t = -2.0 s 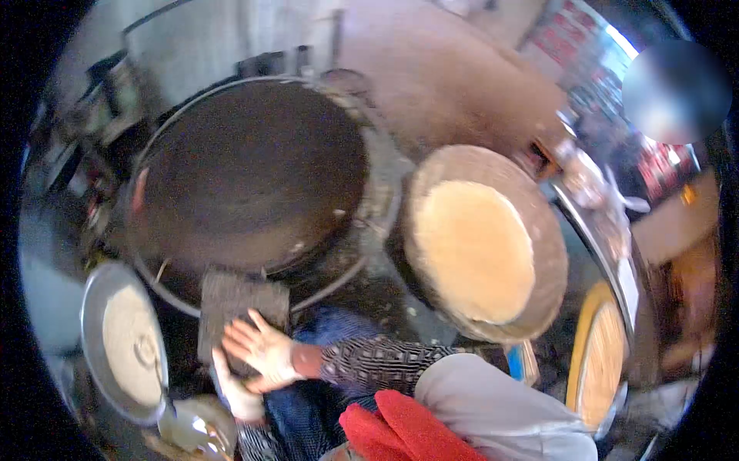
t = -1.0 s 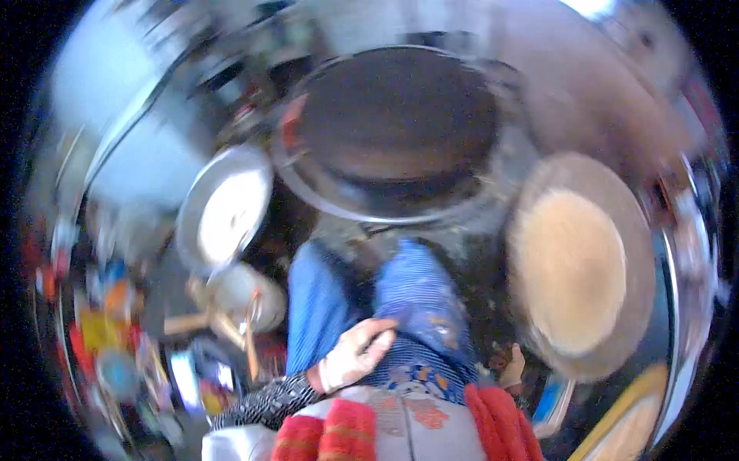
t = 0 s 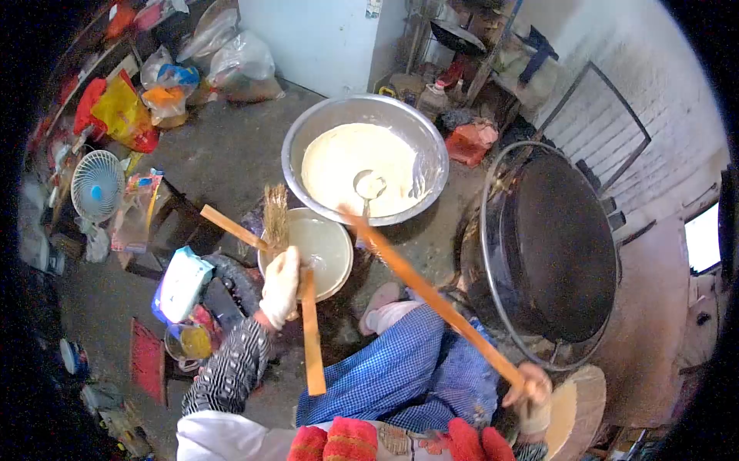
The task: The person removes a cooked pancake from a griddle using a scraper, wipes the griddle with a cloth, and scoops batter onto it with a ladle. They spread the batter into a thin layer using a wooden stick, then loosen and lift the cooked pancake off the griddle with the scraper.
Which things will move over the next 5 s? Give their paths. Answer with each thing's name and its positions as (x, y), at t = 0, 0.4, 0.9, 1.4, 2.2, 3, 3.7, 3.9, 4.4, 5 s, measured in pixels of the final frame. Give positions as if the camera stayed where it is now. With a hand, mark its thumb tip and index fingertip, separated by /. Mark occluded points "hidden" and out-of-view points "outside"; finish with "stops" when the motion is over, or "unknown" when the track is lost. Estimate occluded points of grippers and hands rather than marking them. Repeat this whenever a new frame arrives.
long wooden spreading stick: (436, 302) (502, 287) (537, 324) (548, 317) (615, 339) (621, 347) (606, 334) (610, 336) (621, 349) (587, 319)
metal ladle with blue handle: (367, 205) (373, 204) (393, 160) (418, 208) (385, 203) (590, 280) (555, 293) (555, 297) (509, 197) (371, 222)
left hand: (301, 251)/(307, 265) (380, 220)/(377, 226) (391, 178)/(388, 161) (413, 220)/(414, 227) (372, 224)/(378, 231) (575, 310)/(569, 291) (515, 295)/(535, 283) (514, 302)/(533, 292) (466, 269)/(464, 235) (356, 250)/(354, 226)
right hand: (523, 382)/(517, 372) (467, 372)/(462, 377) (484, 402)/(478, 405) (491, 387)/(486, 389) (536, 371)/(531, 370) (569, 357)/(564, 361) (561, 350)/(560, 353) (565, 350)/(565, 356) (568, 364)/(563, 366) (546, 353)/(545, 357)

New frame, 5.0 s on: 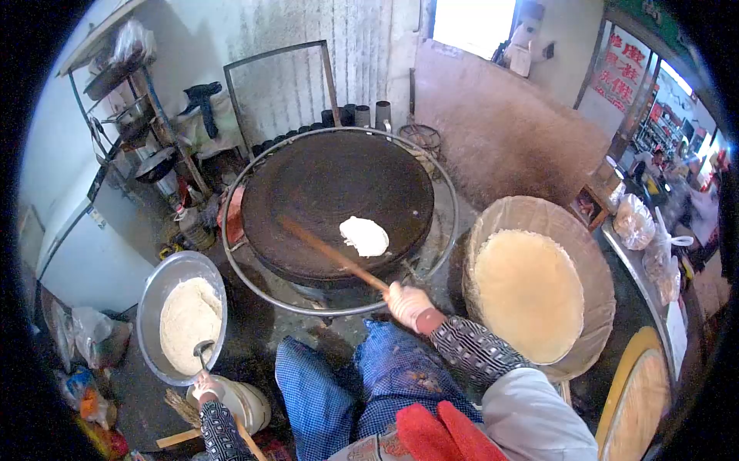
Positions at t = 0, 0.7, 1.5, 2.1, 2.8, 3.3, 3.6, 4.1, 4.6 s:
long wooden spreading stick: (337, 256) (352, 241) (378, 228) (390, 228) (351, 238) (375, 226) (372, 227) (377, 222) (349, 252)
left hand: (218, 383)/(204, 372) (362, 324)/(354, 308) (355, 323)/(347, 306) (345, 324)/(331, 302) (316, 320)/(301, 306) (296, 322)/(283, 300) (322, 326)/(307, 305) (294, 320)/(289, 301) (341, 327)/(327, 309)
right hand: (390, 289)/(399, 289) (400, 280)/(407, 281) (419, 265)/(428, 265) (419, 263)/(423, 262) (404, 270)/(411, 270) (411, 261)/(419, 262) (407, 267)/(415, 265) (418, 258)/(426, 258) (407, 281)/(416, 279)

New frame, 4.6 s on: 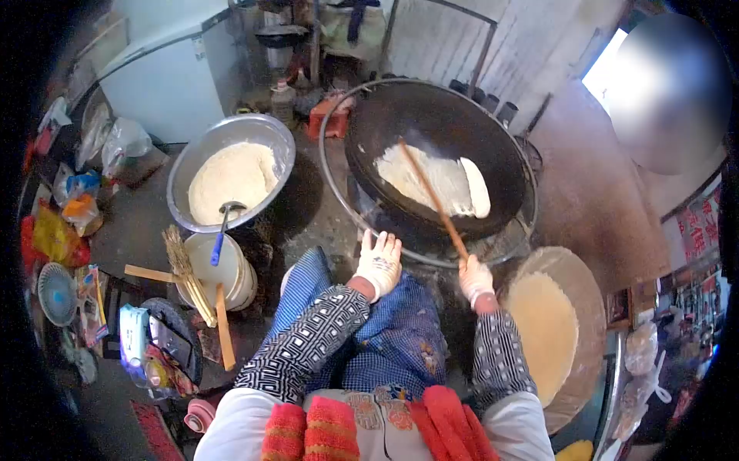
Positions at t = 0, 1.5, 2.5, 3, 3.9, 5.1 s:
long wooden spreading stick: (435, 201) (486, 210) (478, 209) (484, 197) stops
round black griddle with metal ring: (434, 159) (425, 165) (458, 163) (455, 160) (458, 162) (448, 159)
left hand: (391, 259)/(390, 235) (392, 251)/(390, 238) (361, 237)/(361, 212) (377, 257)/(379, 231) (354, 236)/(354, 210) (352, 225)/(354, 204)
right hand: (468, 257)/(475, 260) (494, 254)/(500, 256) (487, 253)/(490, 257) (492, 248)/(495, 254) (492, 246)/(491, 249) (495, 251)/(499, 256)

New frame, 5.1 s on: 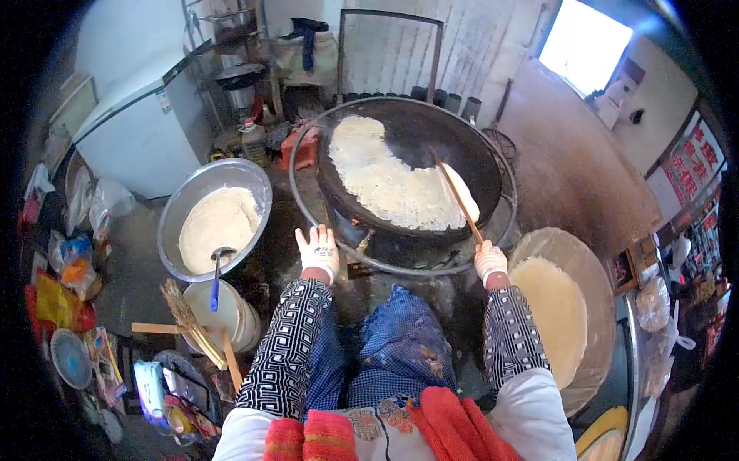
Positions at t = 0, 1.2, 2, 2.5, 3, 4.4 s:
long wooden spreading stick: (457, 197) (461, 202) (455, 196) (414, 208) (457, 195) (458, 198)
left hand: (333, 250)/(331, 230) (341, 255)/(341, 240) (360, 274)/(354, 246) (347, 264)/(341, 242) (338, 251)/(332, 233) (337, 257)/(333, 234)
right hand: (477, 246)/(483, 250) (480, 249)/(487, 252) (475, 244)/(476, 247) (462, 256)/(468, 259) (475, 247)/(481, 251) (477, 247)/(480, 251)

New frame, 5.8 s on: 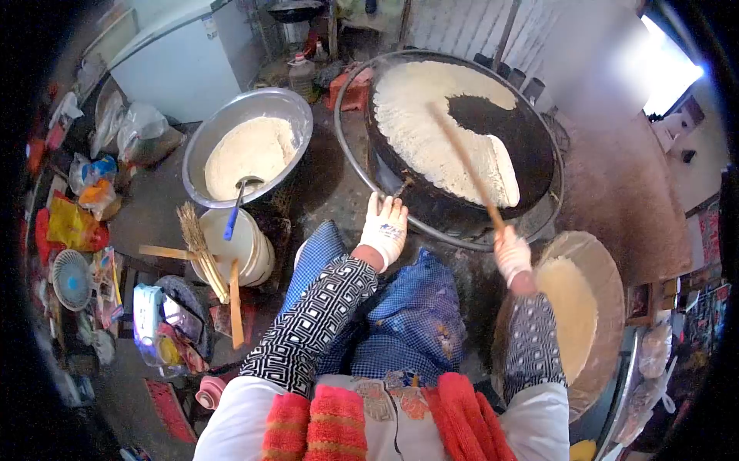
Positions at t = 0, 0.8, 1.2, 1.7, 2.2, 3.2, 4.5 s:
long wooden spreading stick: (468, 168) (510, 175) (505, 176) (509, 179) (484, 177) (505, 171) (512, 180)
round black griddle with metal ring: (462, 136) (468, 133) (456, 133) (449, 134) (450, 138) (454, 138) (477, 140)
left hand: (400, 221)/(401, 206) (377, 206)/(376, 187) (422, 243)/(424, 223) (401, 226)/(403, 208) (379, 208)/(382, 193) (397, 220)/(399, 204) (398, 227)/(400, 205)
right hand: (501, 230)/(507, 233) (518, 230)/(523, 234) (517, 233)/(524, 238) (518, 232)/(524, 237) (509, 234)/(516, 239) (519, 229)/(524, 234) (517, 237)/(522, 242)

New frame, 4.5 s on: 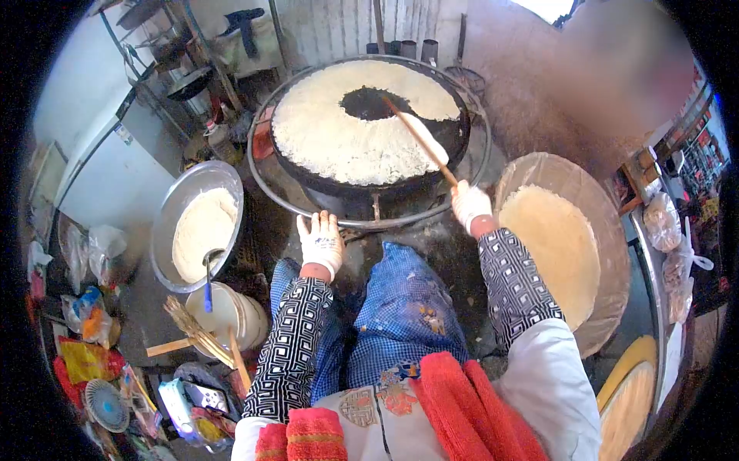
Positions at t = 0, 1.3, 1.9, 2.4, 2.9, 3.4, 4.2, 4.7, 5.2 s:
long wooden spreading stick: (421, 142) (398, 148) (425, 147) (405, 152) (414, 216) (380, 147) (388, 144) (382, 136) (397, 133)
round black griddle with metal ring: (369, 124) (362, 126) (387, 120) (377, 121) (367, 120) (353, 116) (345, 112) (346, 114) (351, 112)
left hand: (337, 235)/(330, 215) (345, 241)/(336, 217) (329, 232)/(319, 210) (356, 238)/(348, 218) (333, 243)/(326, 218) (321, 238)/(311, 213) (279, 210)/(276, 196) (369, 241)/(361, 218) (333, 232)/(327, 214)
right hand: (453, 190)/(462, 192) (446, 193)/(454, 195) (451, 196)/(457, 203) (435, 201)/(442, 204) (463, 272)/(471, 272) (429, 195)/(438, 195) (435, 190)/(446, 190) (427, 180)/(438, 182) (439, 176)/(449, 179)

